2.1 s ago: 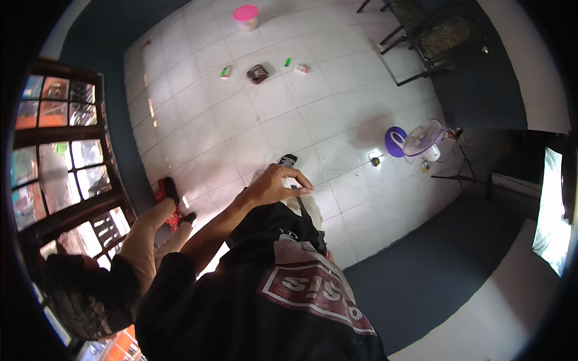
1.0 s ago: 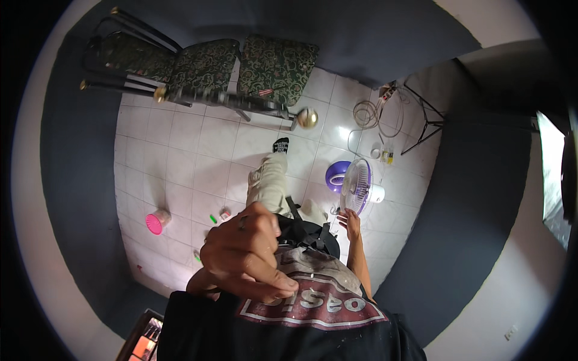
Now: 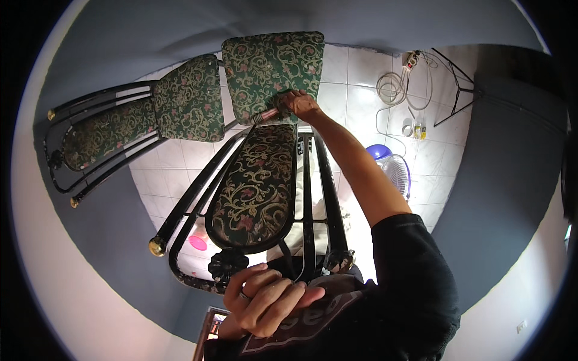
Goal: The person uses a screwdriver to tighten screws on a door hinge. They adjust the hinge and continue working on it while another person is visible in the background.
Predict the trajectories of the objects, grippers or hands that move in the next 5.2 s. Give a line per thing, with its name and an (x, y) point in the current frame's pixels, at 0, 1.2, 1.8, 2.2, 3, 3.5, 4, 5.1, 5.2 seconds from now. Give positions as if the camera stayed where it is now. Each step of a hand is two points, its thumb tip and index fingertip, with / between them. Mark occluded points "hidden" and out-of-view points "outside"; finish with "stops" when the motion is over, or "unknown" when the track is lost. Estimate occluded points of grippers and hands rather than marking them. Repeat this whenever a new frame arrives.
red and white screwdriver: (274, 112) (405, 327) (400, 332) (386, 340) (385, 356) (381, 355) (383, 359) outside outside
dark door with sliding bolt: hidden (390, 336) (390, 336) (390, 336) (367, 354) (377, 358) outside outside outside
left hand: (318, 287)/(299, 284) (403, 324)/(401, 321) (416, 335)/(414, 333) (400, 352)/(402, 353) outside outside outside outside outside
right hand: (290, 105)/(282, 98) (394, 329)/(398, 325) (400, 330)/(400, 329) (389, 338)/(389, 338) (392, 352)/(386, 354) (386, 353)/(381, 354) (387, 358)/(383, 359) outside outside

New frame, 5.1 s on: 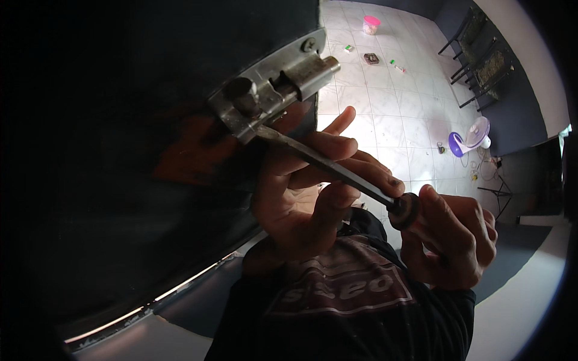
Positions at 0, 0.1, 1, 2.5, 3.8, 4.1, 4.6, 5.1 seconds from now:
red and white screwdriver: (397, 208) (397, 213) (407, 231) (419, 237) (474, 181) (472, 188) (409, 246) (365, 208)
left hand: (348, 208)/(337, 123) (346, 205)/(337, 129) (342, 205)/(340, 120) (308, 193)/(357, 153) (297, 166)/(383, 119) (298, 188)/(379, 117) (300, 189)/(356, 147) (316, 188)/(338, 138)
right hand: (403, 214)/(426, 189) (408, 222)/(431, 197) (407, 266)/(444, 209) (441, 317)/(459, 208) (545, 178)/(538, 137) (543, 189)/(546, 149) (430, 282)/(456, 257) (369, 231)/(386, 189)

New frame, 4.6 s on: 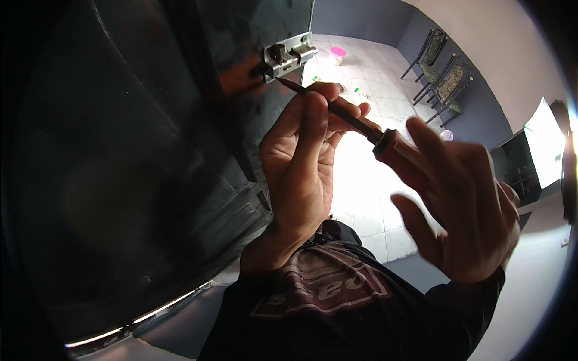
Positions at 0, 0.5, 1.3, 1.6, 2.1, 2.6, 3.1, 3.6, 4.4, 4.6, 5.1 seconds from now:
red and white screwdriver: (379, 140) (344, 152) (358, 154) (366, 144) (376, 120) (378, 124) (379, 195) (365, 197) (340, 213) (349, 206) (359, 171)
left hand: (304, 107)/(333, 88) (310, 122)/(321, 97) (310, 127)/(319, 101) (309, 111)/(320, 87) (302, 102)/(313, 67) (303, 106)/(312, 67) (340, 186)/(355, 165) (334, 204)/(335, 186) (322, 210)/(299, 164) (297, 185)/(317, 187) (284, 116)/(326, 91)
right hand: (411, 189)/(413, 133) (350, 188)/(357, 144) (369, 199)/(364, 144) (413, 165)/(362, 148) (412, 158)/(387, 114) (404, 169)/(389, 123) (384, 227)/(370, 205) (388, 214)/(375, 183) (366, 228)/(352, 198) (363, 236)/(348, 204) (368, 236)/(377, 170)

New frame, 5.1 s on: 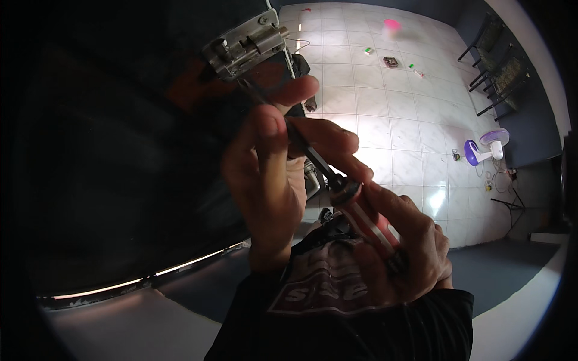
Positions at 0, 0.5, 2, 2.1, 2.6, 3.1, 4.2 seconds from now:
red and white screwdriver: (339, 185) (341, 176) (352, 162) (364, 164) (372, 166) (313, 177) (266, 211)
left hand: (231, 124)/(307, 79) (234, 103)/(306, 62) (253, 96)/(279, 78) (251, 100)/(271, 81) (326, 227)/(279, 185) (410, 299)/(463, 310) (357, 313)/(371, 336)
right hand: (355, 251)/(370, 183) (373, 237)/(381, 181) outside/(429, 341) outside/(426, 338) (396, 354)/(434, 325) (385, 281)/(412, 266) (245, 174)/(251, 158)

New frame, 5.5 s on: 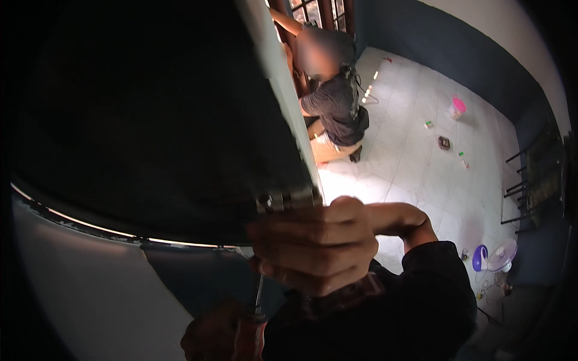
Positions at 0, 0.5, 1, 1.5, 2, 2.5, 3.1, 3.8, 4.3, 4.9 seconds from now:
red and white screwdriver: (256, 318) (250, 288) (253, 302) (254, 295) (240, 305) (237, 308) (239, 313) (238, 309) (257, 316) (248, 312)
left hand: outside outside (279, 358)/(254, 352) outside/(221, 360) outside (257, 354)/(209, 359) (253, 344)/(217, 350) (256, 359)/(203, 341) (254, 352)/(199, 338) (277, 356)/(216, 348)
right hand: (263, 252)/(277, 266) (247, 261)/(266, 268) (251, 261)/(260, 270) (253, 263)/(266, 268) (263, 264)/(259, 263) (263, 266)/(256, 266) (258, 259)/(251, 260) (255, 268)/(254, 262) (267, 272)/(274, 266) (262, 269)/(265, 274)

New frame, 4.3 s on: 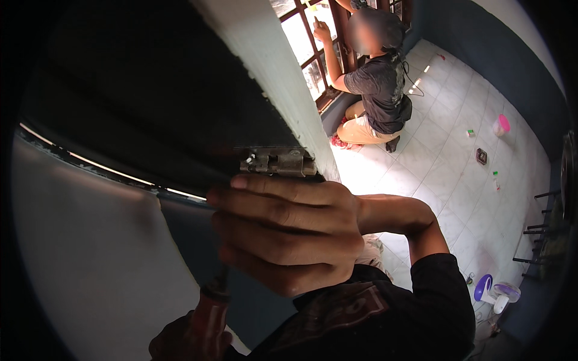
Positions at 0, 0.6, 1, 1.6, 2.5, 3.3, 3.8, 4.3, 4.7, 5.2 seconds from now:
red and white screwdriver: (217, 289) (208, 282) (203, 278) (215, 288) (220, 287) (233, 264) (244, 290) (252, 296) (323, 297) (355, 217)
left hand: (208, 321)/(161, 292) (227, 333)/(172, 306) (219, 326)/(170, 303) (220, 349)/(180, 337) (213, 351)/(178, 339) (212, 343)/(206, 308) (207, 214)/(191, 202) (270, 167)/(242, 167) (275, 155)/(249, 156) (275, 143)/(259, 150)
right hand: (237, 248)/(243, 244) (234, 243)/(233, 249) (235, 234)/(230, 242) (230, 249)/(226, 247) (228, 249)/(226, 241) (254, 279)/(229, 244) (257, 253)/(224, 258) (250, 268)/(244, 274) (315, 280)/(319, 282) (346, 213)/(344, 204)

